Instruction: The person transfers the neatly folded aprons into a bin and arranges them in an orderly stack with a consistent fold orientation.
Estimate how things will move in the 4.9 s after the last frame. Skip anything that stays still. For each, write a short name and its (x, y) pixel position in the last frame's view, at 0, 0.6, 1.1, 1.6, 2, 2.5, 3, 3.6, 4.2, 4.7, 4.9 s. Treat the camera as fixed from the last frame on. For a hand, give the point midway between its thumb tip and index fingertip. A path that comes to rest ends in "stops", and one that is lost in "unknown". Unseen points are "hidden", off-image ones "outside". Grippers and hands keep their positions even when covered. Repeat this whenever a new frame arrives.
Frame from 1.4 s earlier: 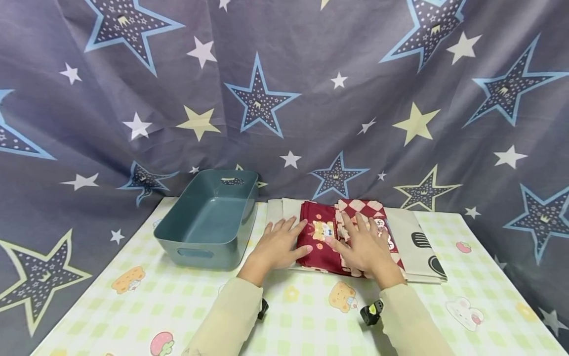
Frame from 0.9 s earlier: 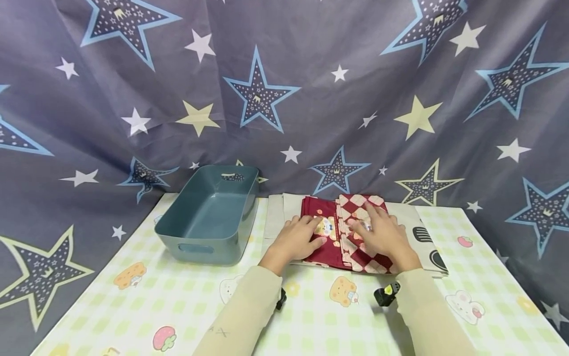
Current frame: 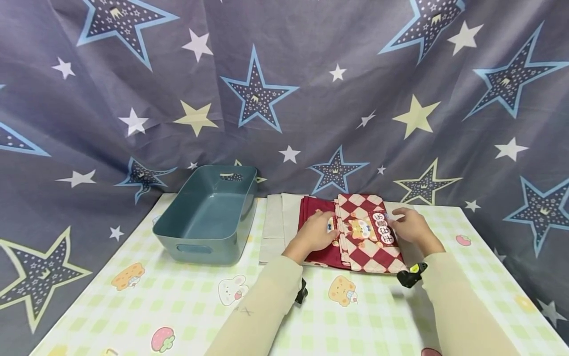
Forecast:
red and cream checkered apron: (366, 230) (366, 230) (366, 231) (366, 229) (365, 227) (363, 221) (355, 213) (340, 205) (318, 201) (293, 202) (282, 201)
left hand: (328, 220) (330, 225) (333, 229) (337, 229) (337, 226) (333, 220) (323, 212) (307, 203) (285, 200) (259, 202) (249, 199)
right hand: (382, 217) (383, 228) (381, 229) (378, 228) (377, 224) (375, 218) (367, 209) (353, 202) (334, 199) (310, 199) (301, 198)

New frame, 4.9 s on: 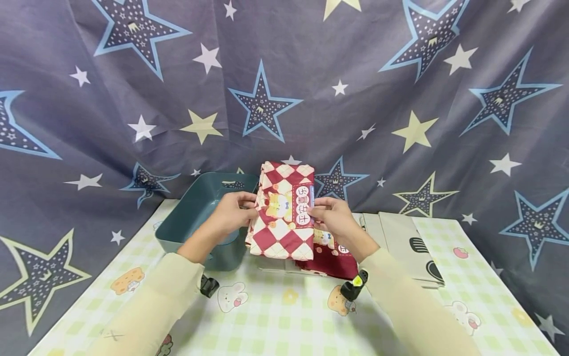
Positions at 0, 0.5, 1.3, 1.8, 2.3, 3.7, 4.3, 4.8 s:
red and cream checkered apron: (284, 208) (260, 203) (223, 197) (216, 197) (218, 225) stops
left hand: (252, 206) (227, 201) (193, 195) (186, 194) (179, 195) (226, 194) (266, 191) (284, 205)
right hand: (302, 206) (278, 201) (243, 196) (235, 196) (243, 200) (287, 200) (318, 206) (336, 212)

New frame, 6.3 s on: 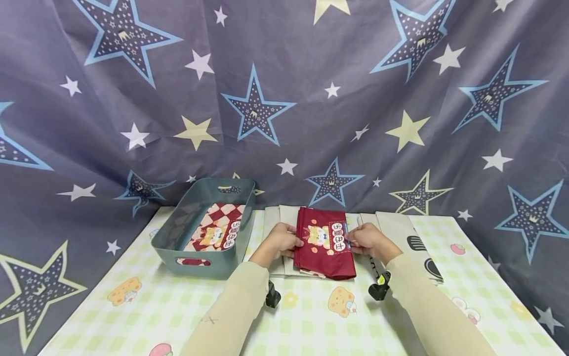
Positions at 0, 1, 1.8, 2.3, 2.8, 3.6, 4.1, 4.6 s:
dark red cartoon apron: (324, 240) (320, 226) (309, 212) (296, 207) (277, 205) (242, 202) (224, 201) (215, 202)
left hand: (293, 236) (290, 223) (278, 206) (265, 200) (246, 199) (212, 196) (196, 194) (186, 195)
right hand: (337, 236) (334, 217) (324, 203) (313, 198) (295, 197) (262, 195) (245, 194) (236, 196)

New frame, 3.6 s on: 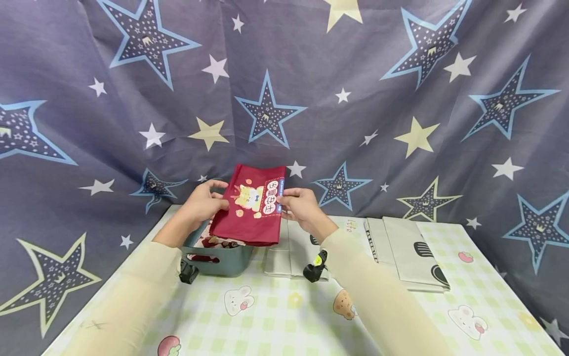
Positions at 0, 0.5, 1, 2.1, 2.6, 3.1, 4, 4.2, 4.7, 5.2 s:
dark red cartoon apron: (252, 202) (235, 200) (227, 200) (226, 227) stops
left hand: (223, 195) (208, 193) (198, 193) (195, 199) (215, 199) (239, 197) (284, 210) (286, 215) (281, 226) (279, 231)
right hand: (271, 196) (255, 194) (247, 195) (256, 196) (271, 196) (292, 199) (317, 209) (321, 212) (321, 220) (317, 227)

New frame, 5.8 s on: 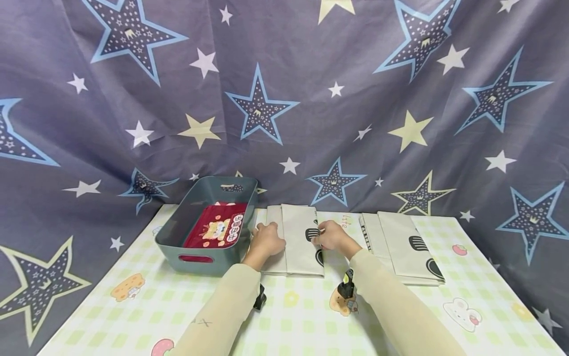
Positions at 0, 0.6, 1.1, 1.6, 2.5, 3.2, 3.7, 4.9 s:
beige utensil-print apron: (292, 238) (292, 239) (295, 239) (303, 236) (309, 220) (297, 211) (277, 211) (223, 206)
left hand: (272, 234) (275, 235) (271, 233) (276, 231) (278, 212) (266, 200) (245, 199) (195, 191)
right hand: (308, 233) (306, 239) (308, 233) (313, 229) (320, 213) (311, 204) (293, 202) (246, 197)

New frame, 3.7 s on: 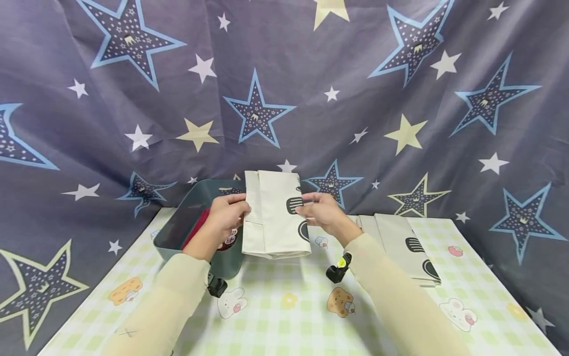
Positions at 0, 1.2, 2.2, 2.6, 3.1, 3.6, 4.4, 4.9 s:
beige utensil-print apron: (275, 213) (222, 208) (219, 228) stops
left hand: (243, 202) (194, 193) (180, 193) (186, 194) (205, 195) (244, 199) (293, 215) (316, 225)
right hand: (290, 204) (243, 199) (239, 207) (243, 207) (261, 205) (288, 206) (336, 216) (365, 225)

